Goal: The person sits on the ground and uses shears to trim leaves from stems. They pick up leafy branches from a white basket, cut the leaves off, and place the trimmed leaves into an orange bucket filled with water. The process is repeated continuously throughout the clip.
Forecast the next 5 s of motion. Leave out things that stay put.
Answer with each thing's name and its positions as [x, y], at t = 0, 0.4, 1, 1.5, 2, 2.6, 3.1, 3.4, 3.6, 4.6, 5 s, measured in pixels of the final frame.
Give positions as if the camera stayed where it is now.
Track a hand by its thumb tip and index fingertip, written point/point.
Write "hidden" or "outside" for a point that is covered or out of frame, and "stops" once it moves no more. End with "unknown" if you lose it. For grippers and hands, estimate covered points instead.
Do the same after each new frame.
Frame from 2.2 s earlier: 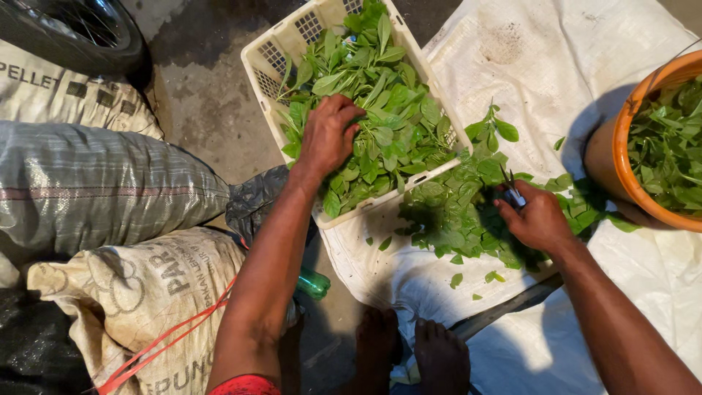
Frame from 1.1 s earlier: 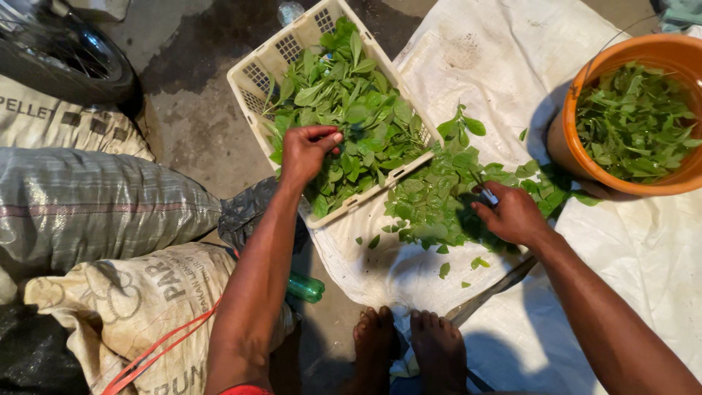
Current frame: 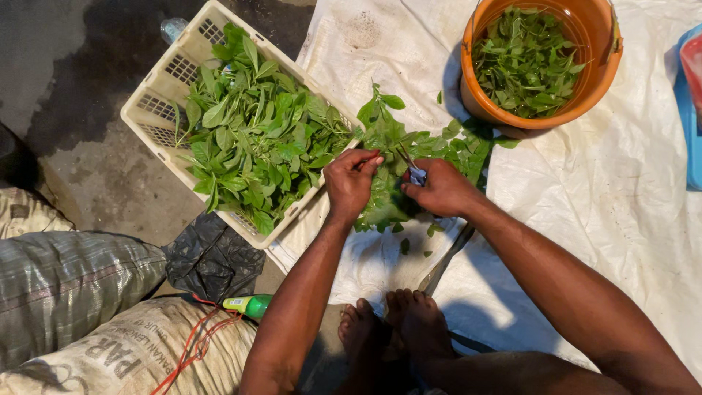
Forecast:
blue-handled shears: [416, 174] [423, 171] [436, 164] [442, 170] [445, 175] [457, 166] [516, 101] [510, 120] [483, 128] [431, 157] [436, 163]
leafy green sprig: [391, 143] [401, 146] [407, 154] [413, 163] [419, 170] [424, 173] [479, 89] hidden hidden hidden hidden
leafy green sprig: hidden hidden hidden hidden hidden hidden hidden hidden [254, 157] [416, 136] [413, 152]
left hand: [379, 158]/[376, 151] [388, 160]/[385, 154] [389, 163]/[386, 157] [387, 170]/[387, 162] [395, 185]/[397, 177] [393, 193]/[394, 183] [327, 151]/[328, 138] [240, 156]/[231, 153] [243, 157]/[238, 153] [395, 151]/[393, 144] [389, 155]/[389, 148]
right hand: [404, 190]/[408, 184] [409, 186]/[413, 184] [430, 171]/[438, 159] [436, 185]/[438, 167] [440, 188]/[438, 168] [439, 176]/[435, 165] [490, 93]/[493, 95] [487, 108]/[487, 110] [457, 122]/[463, 123] [411, 169]/[421, 151] [423, 174]/[431, 162]

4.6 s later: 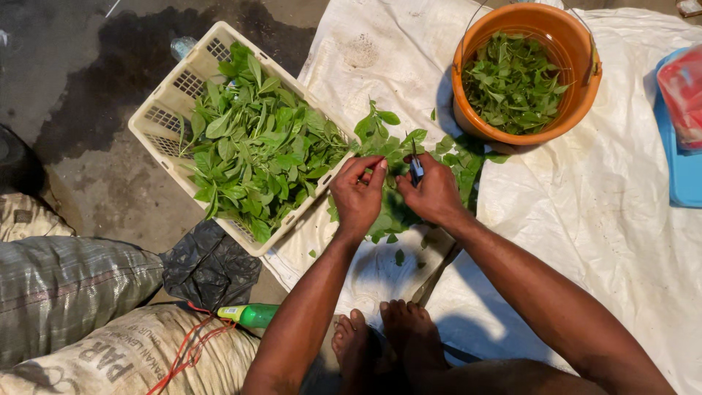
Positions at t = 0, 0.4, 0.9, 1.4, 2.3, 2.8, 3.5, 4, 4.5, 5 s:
blue-handled shears: [417, 168] [422, 174] [434, 159] [482, 128] [402, 177] [410, 172] [415, 175] [417, 171] [498, 115] [459, 136]
leafy green sprig: [401, 148] [398, 163] [402, 163] [460, 101] hidden hidden hidden hidden hidden hidden
leafy green sprig: hidden hidden hidden [241, 169] [338, 149] [376, 165] [387, 176] [389, 176] [482, 95] hidden
leafy green sprig: hidden hidden hidden hidden hidden hidden hidden hidden [280, 115] [265, 123]
left hand: [382, 162]/[380, 156] [377, 165]/[376, 159] [377, 182]/[371, 169] [236, 170]/[231, 165] [317, 162]/[318, 159] [353, 175]/[354, 171] [358, 188]/[353, 189] [361, 190]/[358, 185] [289, 128]/[273, 115] [256, 132]/[251, 122]
right hand: [398, 179]/[408, 162] [410, 184]/[417, 173] [409, 162]/[413, 160] [461, 124]/[466, 120] [390, 192]/[391, 174] [401, 187]/[402, 178] [426, 178]/[420, 170] [400, 184]/[406, 175] [465, 111]/[486, 94] [430, 143]/[441, 132]

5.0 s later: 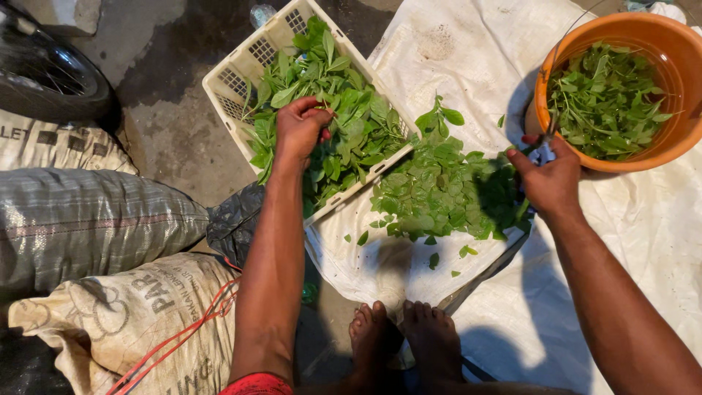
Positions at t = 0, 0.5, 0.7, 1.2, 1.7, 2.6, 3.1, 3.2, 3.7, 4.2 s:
blue-handled shears: [544, 151] [457, 198] [459, 197] [473, 187] [478, 182] [585, 147] [530, 156] [505, 163] [466, 185] [491, 196]
leafy green sprig: [340, 103] [420, 126] [441, 137] [455, 146] [456, 152] [569, 114] hidden hidden hidden hidden
leafy green sprig: hidden hidden hidden hidden hidden [307, 123] [314, 107] [311, 87] [409, 144] [441, 170]
left hand: [330, 110]/[326, 100] [401, 134]/[398, 135] [420, 146]/[415, 148] [437, 159]/[434, 158] [443, 164]/[440, 156] [300, 125]/[293, 117] [293, 110]/[296, 111] [306, 109]/[310, 110] [398, 147]/[407, 146] [436, 158]/[441, 162]
right hand: [509, 152]/[524, 143] [437, 213]/[437, 192] [441, 213]/[439, 191] [454, 200]/[459, 193] [463, 193]/[472, 184] [556, 133]/[576, 130] [500, 150]/[508, 149] [478, 165]/[484, 161] [451, 197]/[455, 179] [482, 198]/[486, 192]

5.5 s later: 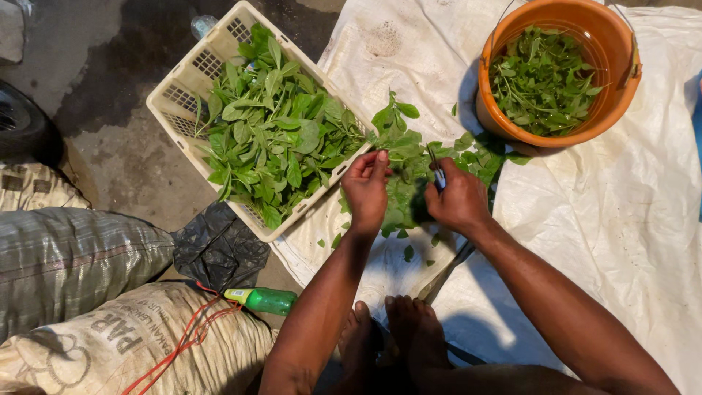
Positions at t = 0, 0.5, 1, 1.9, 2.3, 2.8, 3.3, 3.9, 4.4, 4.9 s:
blue-handled shears: [439, 177] [419, 187] [426, 195] [446, 178] [451, 176] [427, 184] [448, 158] [502, 139] [430, 166] [452, 163]
leafy green sprig: [399, 146] [407, 151] [411, 154] [437, 163] [425, 166] [407, 171] [419, 154] hidden hidden hidden
leafy green sprig: hidden hidden hidden hidden hidden hidden hidden [256, 128] [356, 105] [430, 138]
left hand: [382, 155]/[383, 153] [396, 161]/[396, 156] [393, 153]/[389, 151] [424, 159]/[424, 153] [415, 168]/[411, 164] [397, 169]/[391, 172] [368, 153]/[368, 151] [249, 133]/[244, 129] [353, 133]/[355, 134] [411, 162]/[407, 159]
right hand: [428, 187]/[433, 172] [410, 202]/[409, 193] [416, 210]/[418, 203] [436, 191]/[441, 185] [424, 186]/[436, 170] [403, 204]/[415, 182] [423, 159]/[435, 158] [474, 130]/[488, 126] [416, 183]/[421, 160] [441, 177]/[451, 159]

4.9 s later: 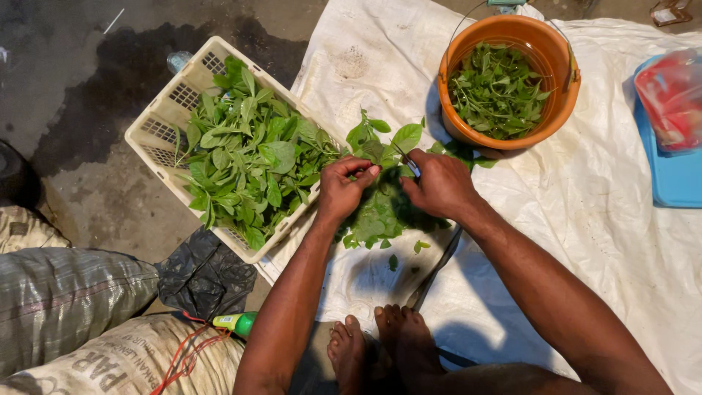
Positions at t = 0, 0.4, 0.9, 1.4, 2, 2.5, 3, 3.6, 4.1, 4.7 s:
blue-handled shears: [411, 167] [421, 171] [427, 172] [479, 111] [455, 138] [441, 147] [427, 162] [384, 193] [398, 184] [400, 187]
leafy green sprig: [392, 147] [388, 159] [398, 174] [449, 111] hidden hidden hidden hidden hidden hidden
leafy green sprig: hidden hidden hidden hidden [252, 170] [245, 157] [248, 159] [354, 154] [358, 154] [378, 165]
left hand: [376, 170]/[373, 168] [374, 182]/[374, 182] [380, 189]/[376, 187] [318, 169]/[320, 161] [248, 190]/[249, 174] [229, 162]/[228, 166] [247, 171]/[240, 155] [339, 168]/[327, 148] [350, 180]/[342, 156] [352, 189]/[349, 144]
right hand: [403, 181]/[411, 164] [426, 183]/[420, 166] [411, 188]/[406, 163] [454, 111]/[460, 110] [431, 138]/[440, 130] [417, 150]/[423, 143] [407, 169]/[411, 163] [374, 208]/[380, 192] [387, 199]/[394, 190] [402, 198]/[399, 186]

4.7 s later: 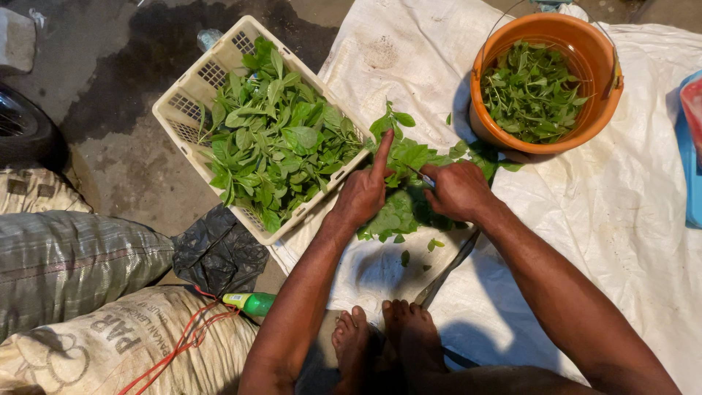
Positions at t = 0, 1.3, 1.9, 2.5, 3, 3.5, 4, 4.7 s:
blue-handled shears: [428, 181] [467, 155] [439, 168] [433, 179] [428, 181] [408, 193] [414, 184] [421, 185]
leafy green sprig: hidden hidden hidden [283, 180] [288, 174] [289, 143] [392, 154] [394, 172]
left hand: [378, 180]/[382, 132] [292, 181]/[286, 169] [254, 156]/[247, 132] [279, 184]/[273, 176] [285, 180]/[279, 173] [281, 168]/[283, 154] [378, 173]/[377, 165] [376, 189]/[377, 181]
right hand: [429, 193]/[427, 180] [442, 151]/[450, 142] [414, 172]/[416, 163] [410, 185]/[411, 175] [407, 188]/[408, 178] [393, 204]/[395, 191] [402, 199]/[409, 184] [421, 197]/[424, 186]

